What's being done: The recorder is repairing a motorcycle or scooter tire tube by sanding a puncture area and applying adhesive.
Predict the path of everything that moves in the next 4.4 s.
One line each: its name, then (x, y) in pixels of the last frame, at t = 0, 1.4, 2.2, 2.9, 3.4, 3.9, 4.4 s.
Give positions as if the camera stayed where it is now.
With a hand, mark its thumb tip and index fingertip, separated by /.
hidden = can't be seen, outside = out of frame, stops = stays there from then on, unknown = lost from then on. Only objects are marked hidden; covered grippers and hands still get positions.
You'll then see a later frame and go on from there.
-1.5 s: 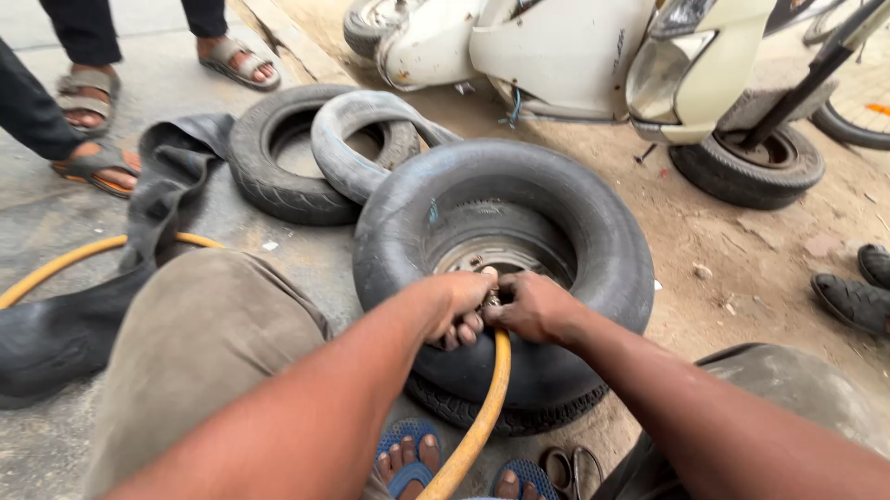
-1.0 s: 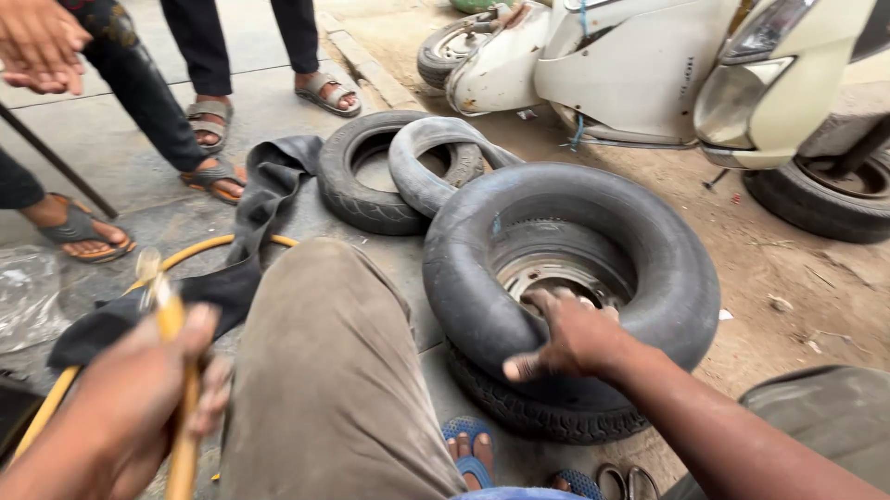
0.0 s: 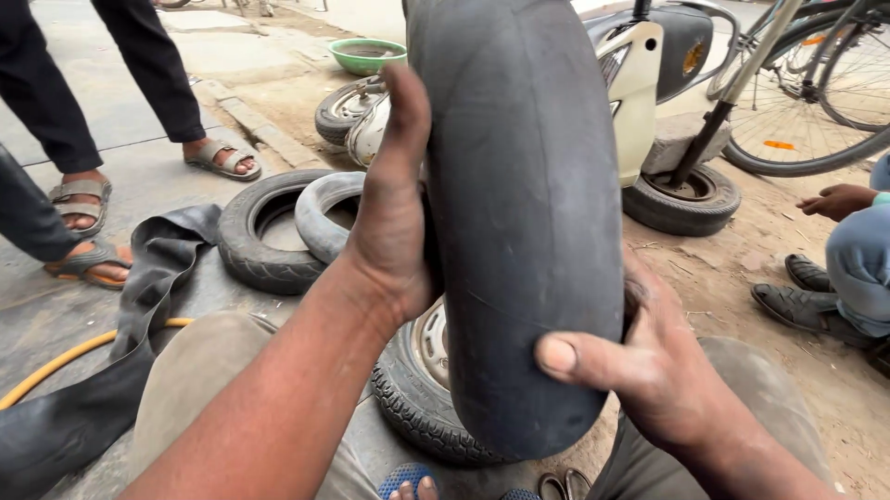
inflated black inner tube: (521, 222) (534, 251) (542, 243) (547, 245) (542, 251) (579, 225) (556, 231)
left hand: (413, 94)/(533, 105) outside/(559, 43) (475, 2)/(551, 39) outside/(571, 42) (484, 1)/(555, 37) (553, 142)/(572, 111) outside/(575, 37)
right hand: (563, 341)/(552, 232) (616, 372)/(584, 158) (593, 272)/(611, 104) (575, 392)/(603, 148) (739, 165)/(680, 54) (609, 112)/(618, 7) (536, 334)/(525, 226)

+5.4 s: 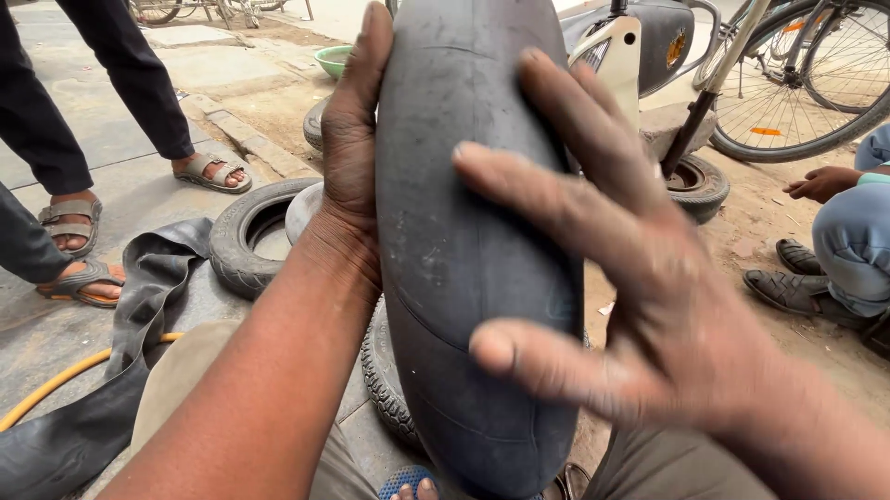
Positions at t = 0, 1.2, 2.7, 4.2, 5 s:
inflated black inner tube: (480, 250) (508, 226) (533, 228) (543, 250) (479, 278)
left hand: (360, 7)/(495, 15) (426, 82)/(501, 76) (460, 112)/(523, 104) (497, 209)/(516, 153) (477, 216)/(426, 130)
right hand: (489, 348)/(494, 145) (493, 270)/(601, 106) (553, 236)/(620, 105) (656, 115)/(648, 101) (480, 258)/(550, 166)

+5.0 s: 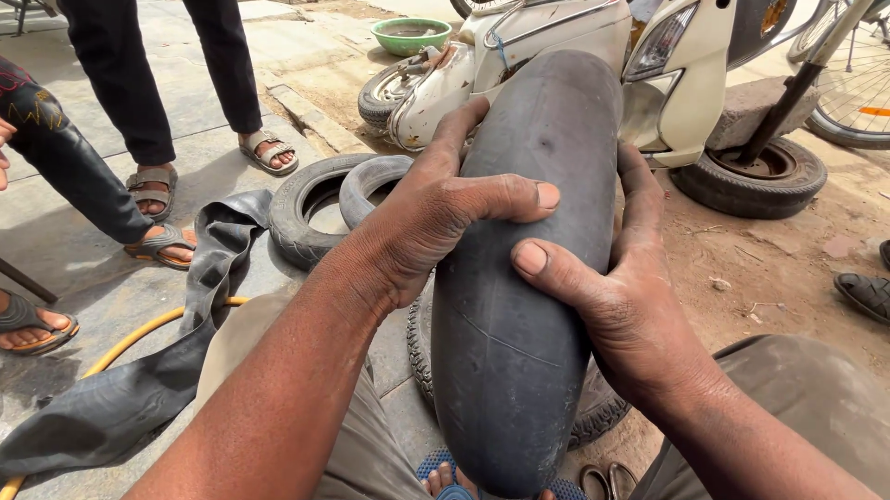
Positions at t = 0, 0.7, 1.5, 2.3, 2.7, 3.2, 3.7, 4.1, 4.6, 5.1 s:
inflated black inner tube: (528, 271) (534, 263) (534, 260) (521, 260) (484, 257) stops
left hand: (532, 206)/(481, 108) (544, 178)/(487, 110) (543, 176)/(487, 127) (512, 185)/(462, 139) (423, 196)/(391, 152) (445, 195)/(410, 153) stops
right hand: (533, 252)/(618, 150) (529, 266)/(634, 161) (521, 290)/(623, 173) (552, 319)/(522, 253) (523, 290)/(466, 280) (536, 299)/(476, 281) (534, 303)/(484, 285) (534, 308)/(480, 288) stops

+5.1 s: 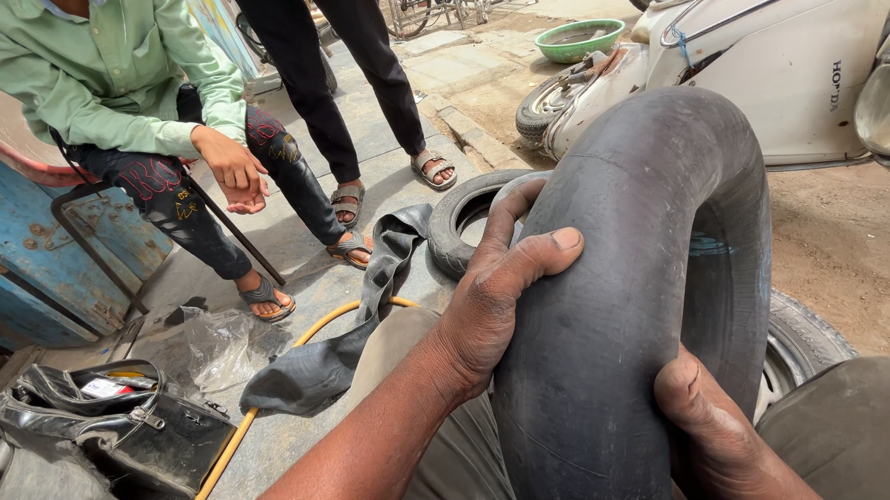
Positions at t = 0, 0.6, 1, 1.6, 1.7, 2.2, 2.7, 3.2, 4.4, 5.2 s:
inflated black inner tube: (633, 299) (636, 297) (612, 314) (616, 312) (620, 308) (633, 303) (634, 298) (643, 299) (636, 302) (675, 299)
left hand: (568, 244)/(549, 187) (572, 246)/(551, 189) (547, 248)/(517, 204) (556, 237)/(510, 198) (563, 236)/(516, 195) (593, 235)/(546, 190) (595, 242)/(545, 192) (610, 245)/(556, 193) (602, 243)/(554, 192) (658, 223)/(618, 171)
right hand: (686, 369)/(629, 328) (704, 341)/(639, 299) (613, 176)/(651, 91) outside/(721, 24) (766, 65)/(702, 96) (659, 261)/(670, 251) (652, 262)/(677, 247) (699, 304)/(681, 297) (710, 346)/(711, 328) unknown

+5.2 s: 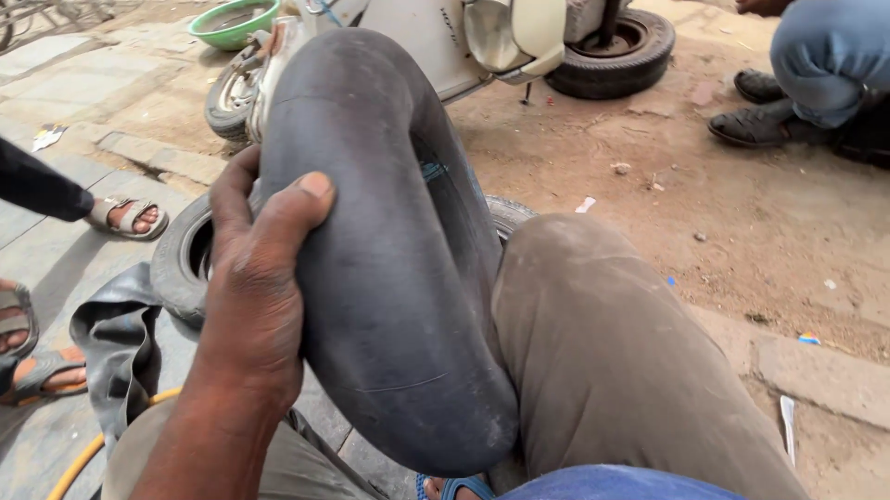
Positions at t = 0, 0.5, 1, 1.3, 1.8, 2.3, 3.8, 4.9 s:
inflated black inner tube: (387, 250) (400, 239) (420, 236) (426, 240) (416, 231) (409, 234) (417, 230) (420, 226)
thin metal valve tool: hidden hidden hidden (768, 220) (474, 165) (465, 154) (496, 158) (485, 156)
left hand: (318, 190)/(275, 148) (318, 179)/(282, 154) (332, 159)/(297, 133) (349, 146)/(300, 119) (345, 115)/(308, 100) (327, 118)/(318, 109) (348, 105)/(313, 88) (360, 101)/(323, 81)

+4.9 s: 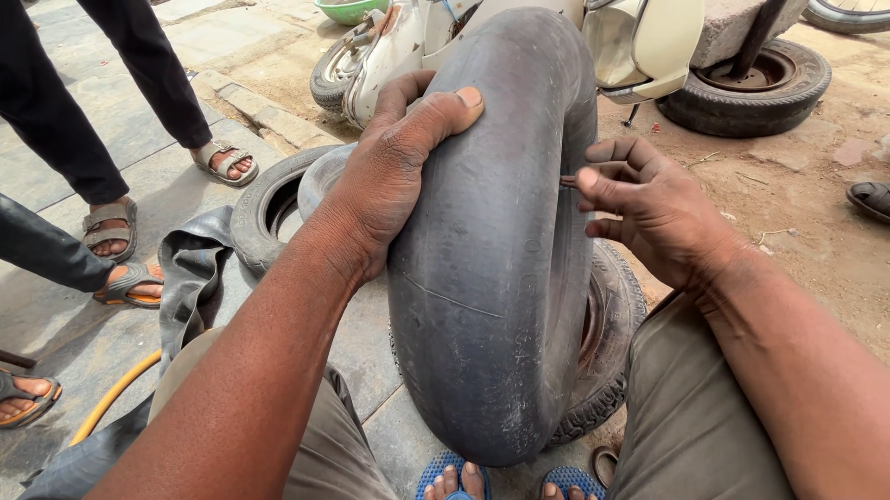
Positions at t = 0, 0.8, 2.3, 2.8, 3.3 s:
inflated black inner tube: (491, 239) (491, 243) (497, 250) (490, 253) (475, 267)
left hand: (466, 107)/(433, 78) (475, 103)/(438, 72) (479, 117)/(438, 86) (469, 124)/(432, 97) (444, 149)/(410, 117)
right hand: (593, 159)/(571, 186) (599, 163)/(585, 180) (674, 162)/(684, 161) unknown

